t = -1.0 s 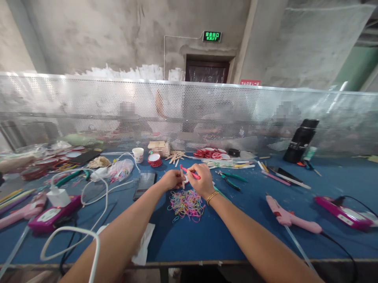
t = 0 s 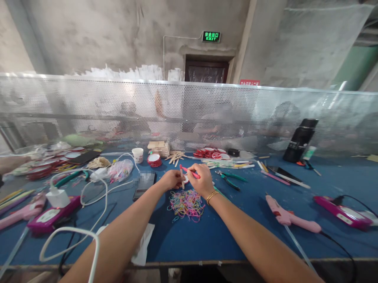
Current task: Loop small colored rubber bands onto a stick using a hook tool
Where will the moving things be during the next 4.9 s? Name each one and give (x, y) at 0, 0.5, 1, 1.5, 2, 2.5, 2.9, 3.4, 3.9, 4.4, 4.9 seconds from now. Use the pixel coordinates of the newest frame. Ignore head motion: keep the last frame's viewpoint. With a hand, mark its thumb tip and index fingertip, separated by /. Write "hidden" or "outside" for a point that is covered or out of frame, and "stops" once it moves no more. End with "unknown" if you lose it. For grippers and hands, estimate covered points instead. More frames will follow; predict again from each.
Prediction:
pink marker pen: (191, 172) (193, 172) (192, 174) (192, 173) (194, 171) (205, 164) (217, 155) (225, 179) (226, 187) (219, 186) (219, 186)
right hand: (189, 171)/(190, 174) (190, 170)/(190, 173) (188, 171)/(189, 174) (189, 171)/(189, 174) (191, 170)/(191, 173) (202, 160)/(198, 162) (213, 155)/(213, 153) (228, 181)/(227, 182) (225, 187)/(226, 189) (218, 173)/(214, 175) (214, 171)/(209, 170)

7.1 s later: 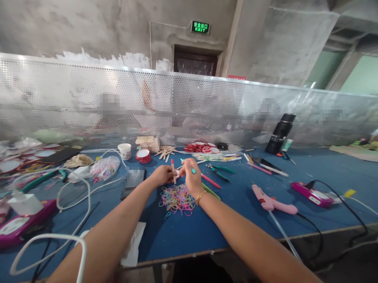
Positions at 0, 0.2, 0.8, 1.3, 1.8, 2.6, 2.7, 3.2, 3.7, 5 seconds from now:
turquoise marker pen: (190, 168) (184, 170) stops
right hand: (185, 161)/(181, 164) (183, 166)/(180, 165) (180, 170)/(179, 172) stops

